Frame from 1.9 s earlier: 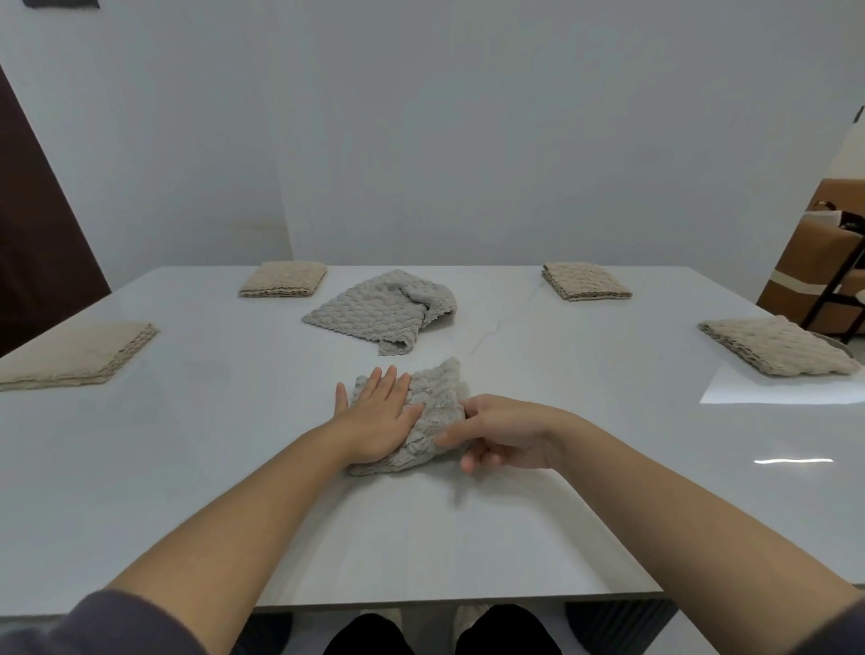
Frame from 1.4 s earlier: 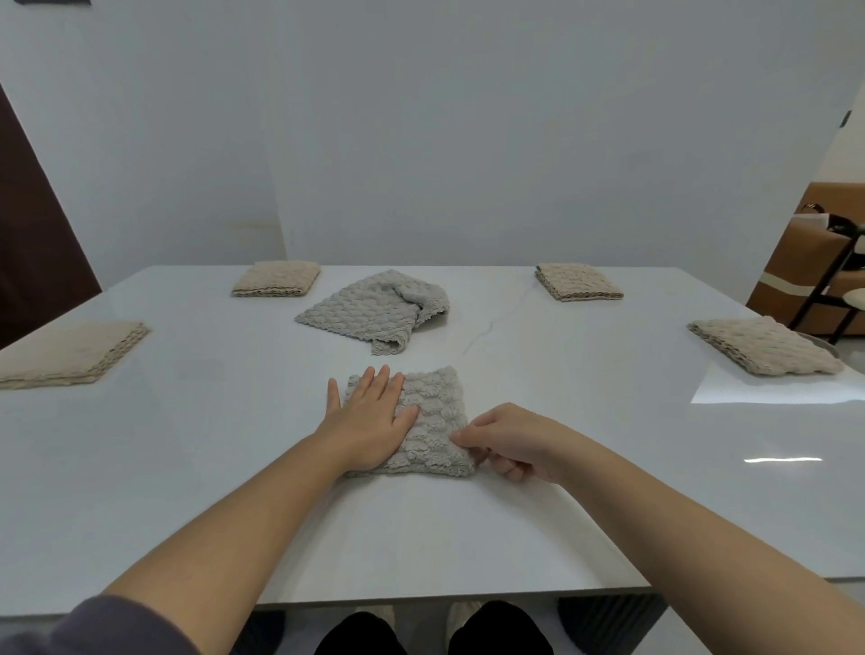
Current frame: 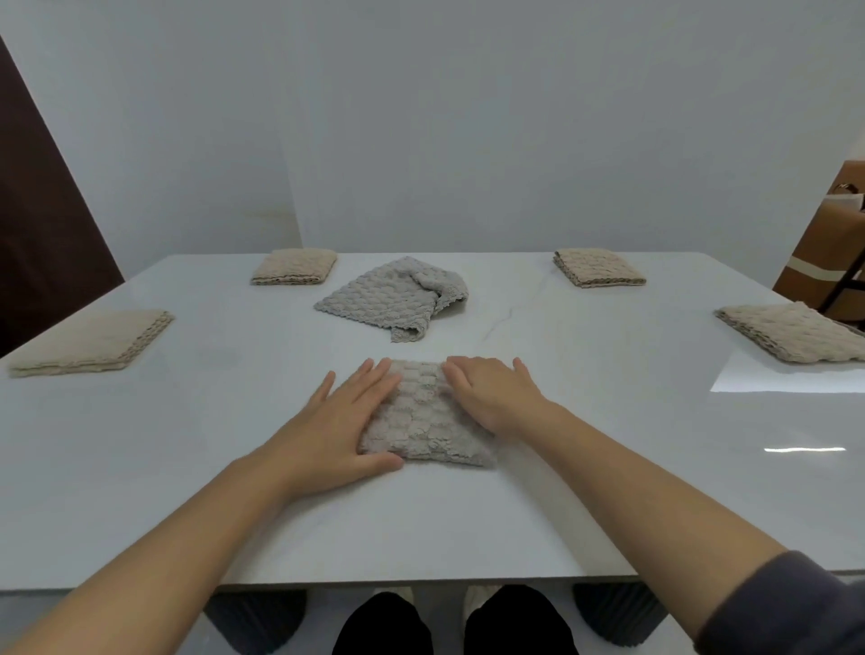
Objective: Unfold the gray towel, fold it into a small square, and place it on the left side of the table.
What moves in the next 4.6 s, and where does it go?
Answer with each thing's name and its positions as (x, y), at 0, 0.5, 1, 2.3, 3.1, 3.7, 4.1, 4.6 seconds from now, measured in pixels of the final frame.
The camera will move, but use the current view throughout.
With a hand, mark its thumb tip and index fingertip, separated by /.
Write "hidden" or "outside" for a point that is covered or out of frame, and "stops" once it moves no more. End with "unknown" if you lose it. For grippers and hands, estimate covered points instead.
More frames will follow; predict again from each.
gray textured towel: (424, 413) (415, 429) (417, 429) (417, 423) (428, 445) (429, 439) (426, 439) (421, 433)
left hand: (404, 454)/(398, 366) (406, 406)/(383, 370) (410, 411)/(387, 373) (384, 402)/(373, 406) (392, 407)/(374, 405) (381, 431)/(375, 418) (359, 399)/(341, 391) (374, 402)/(364, 416)
right hand: (450, 363)/(453, 381) (420, 399)/(423, 362) (425, 405)/(430, 367) (426, 404)/(438, 367) (415, 393)/(407, 365) (416, 394)/(407, 367) (419, 392)/(414, 366) (431, 392)/(442, 367)

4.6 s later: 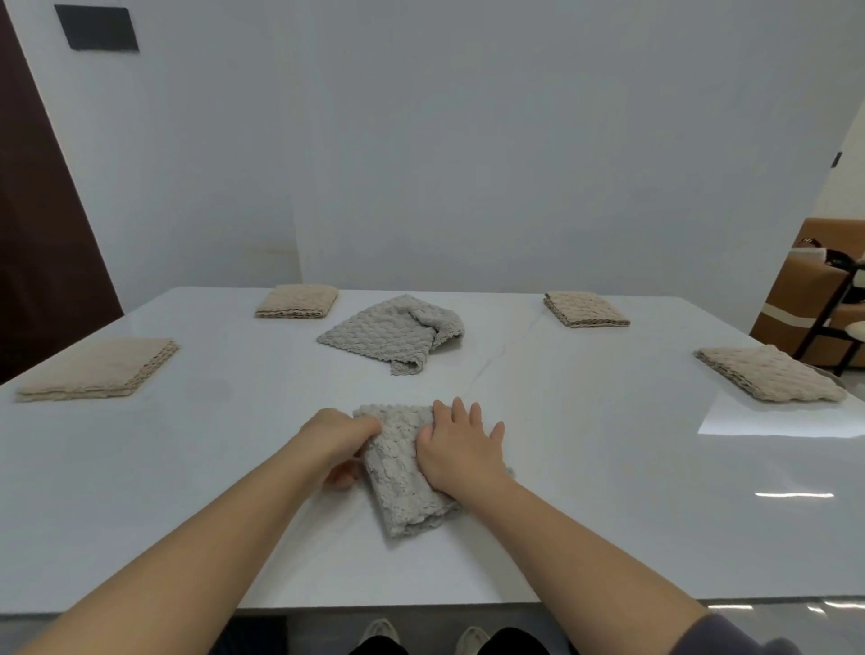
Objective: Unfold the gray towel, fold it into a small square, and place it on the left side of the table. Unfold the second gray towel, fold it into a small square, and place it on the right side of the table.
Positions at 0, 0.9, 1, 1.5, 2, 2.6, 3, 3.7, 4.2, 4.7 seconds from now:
gray textured towel: (419, 465) (319, 459) (276, 465) (98, 492) (117, 494) (202, 470) stops
gray textured towel: (397, 331) (397, 331) (397, 331) (397, 331) (397, 331) (399, 327) (411, 324) (433, 321) (454, 420) (454, 424)
left hand: (376, 431)/(367, 445) (296, 403)/(280, 413) (259, 408)/(244, 421) (124, 428)/(105, 432) (169, 458)/(170, 420) (382, 355)/(389, 336) (366, 332)/(372, 332) (342, 245)/(348, 260) (368, 302)/(376, 313) (361, 363)/(373, 361)
right hand: (431, 422)/(441, 399) (335, 455)/(353, 409) (298, 459)/(319, 412) (164, 488)/(207, 431) (183, 478)/(214, 431) (414, 357)/(427, 359) (458, 314)/(450, 309) (555, 242)/(549, 254) (543, 304)/(544, 317) (556, 368)/(546, 372)

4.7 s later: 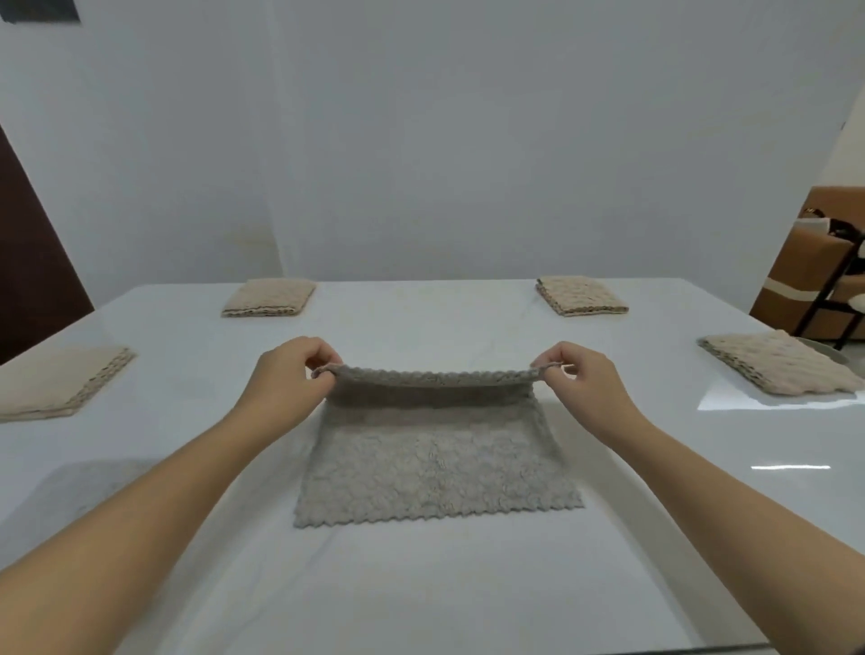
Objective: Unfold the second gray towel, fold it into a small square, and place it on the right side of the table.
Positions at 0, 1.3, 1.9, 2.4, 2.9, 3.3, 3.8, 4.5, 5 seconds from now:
gray textured towel: (435, 435) (435, 459) (429, 463) (422, 464) (430, 465) (422, 457) (422, 448) (493, 449) (488, 463)
left hand: (326, 373)/(339, 371) (418, 411)/(417, 371) (367, 434)/(353, 401) (364, 433)/(348, 400) (358, 436)/(334, 438) (323, 391)/(315, 414) (389, 335)/(386, 353) (467, 409)/(459, 373) (444, 413)/(443, 396)
right hand: (546, 370)/(535, 375) (456, 421)/(453, 381) (493, 433)/(501, 399) (409, 436)/(411, 400) (416, 437)/(419, 400) (408, 433)/(415, 397) (413, 379)/(411, 380) (525, 412)/(531, 415) (506, 402)/(520, 379)

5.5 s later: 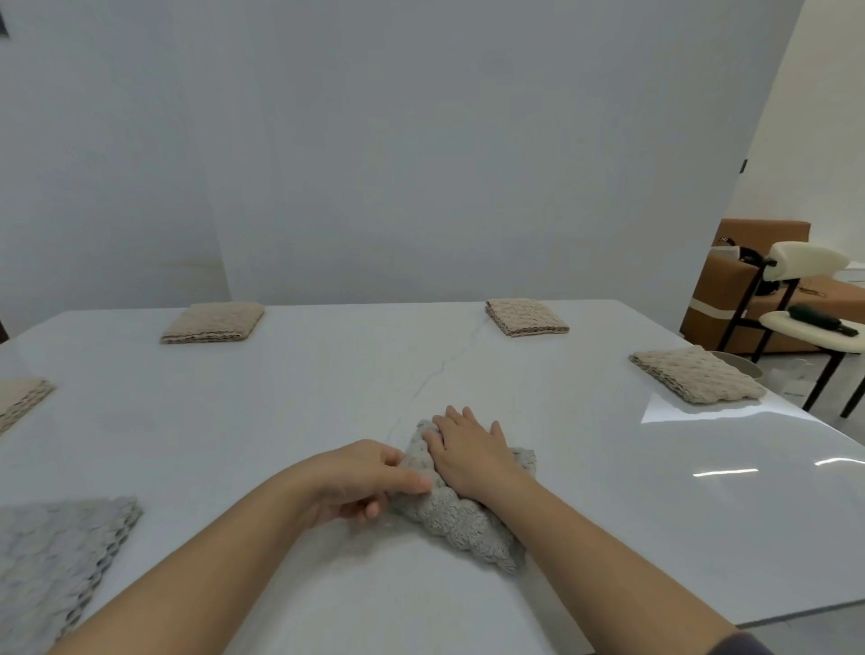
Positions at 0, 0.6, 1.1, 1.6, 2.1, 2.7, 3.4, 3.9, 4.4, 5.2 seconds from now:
gray textured towel: (457, 497) (415, 476) (386, 472) (402, 465) (401, 468) (392, 468) (392, 472) (391, 461) (407, 476) (402, 477)
left hand: (438, 488)/(419, 489) (376, 463)/(359, 473) (342, 459)/(323, 461) (386, 430)/(365, 396) (380, 430)/(367, 397) (362, 412)/(349, 419) (360, 417)/(338, 428) (362, 387)/(353, 390) (388, 428)/(379, 395) (367, 417)/(342, 397)
right hand: (431, 427)/(435, 428) (389, 408)/(385, 421) (370, 392)/(360, 383) (451, 402)/(439, 392) (447, 427)/(445, 415) (450, 425)/(444, 420) (451, 425)/(444, 409) (443, 401)/(460, 368) (424, 435)/(403, 442) (447, 439)/(455, 429)

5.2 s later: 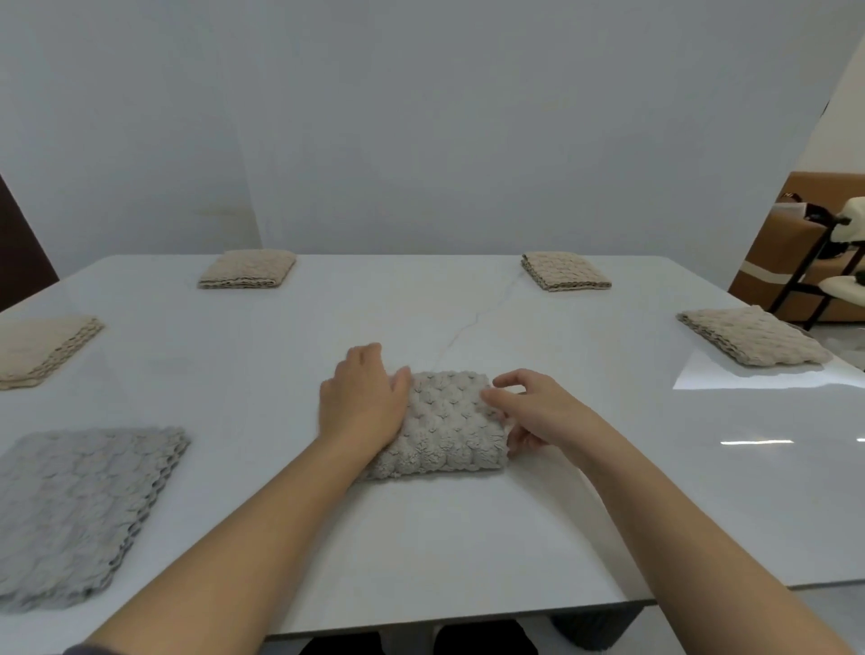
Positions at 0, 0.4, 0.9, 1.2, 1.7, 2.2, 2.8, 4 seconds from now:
left hand: (401, 364)/(376, 344) (380, 381)/(370, 398) (358, 368)/(353, 351) (392, 372)/(382, 341) (403, 398)/(384, 363) (405, 399)/(387, 365) (404, 400)/(388, 366) (390, 432)/(372, 438)
right hand: (484, 388)/(490, 380) (454, 376)/(458, 381) (450, 351)/(446, 336) (422, 389)/(425, 359) (483, 392)/(485, 381) (465, 423)/(475, 428) (472, 434)/(491, 445) (400, 389)/(404, 360)

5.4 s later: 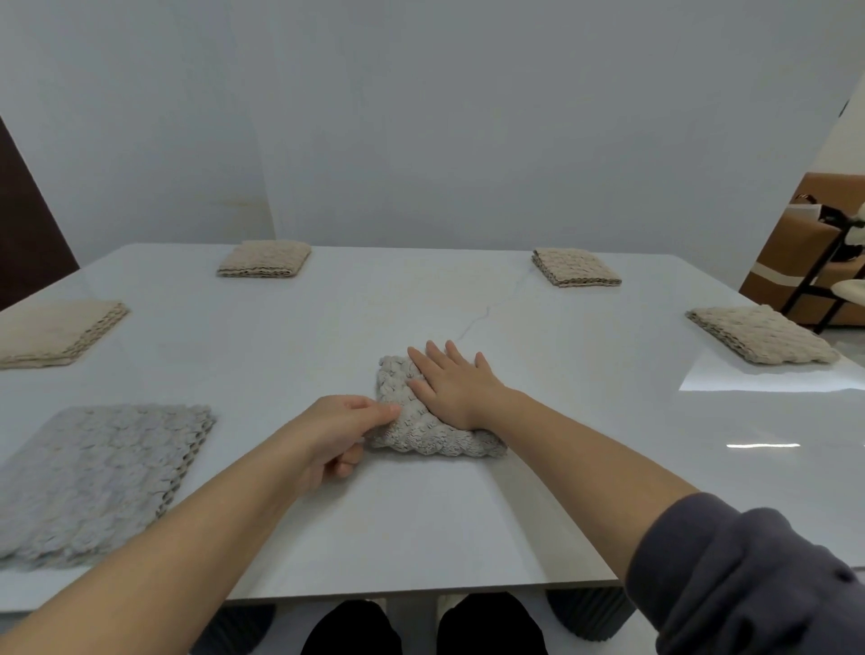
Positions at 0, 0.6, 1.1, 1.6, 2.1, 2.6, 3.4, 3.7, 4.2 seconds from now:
left hand: (401, 407)/(389, 419) (377, 377)/(364, 370) (421, 388)/(407, 352) (410, 387)/(406, 353) (410, 390)/(400, 355) (414, 397)/(402, 359) (419, 395)/(404, 357) (412, 448)/(397, 353) (418, 394)/(405, 356)
right hand: (413, 376)/(413, 345) (434, 357)/(430, 324) (439, 387)/(447, 351) (424, 391)/(435, 357) (434, 400)/(443, 359) (440, 396)/(446, 360) (438, 391)/(438, 361) (463, 360)/(467, 371) (436, 398)/(448, 360)

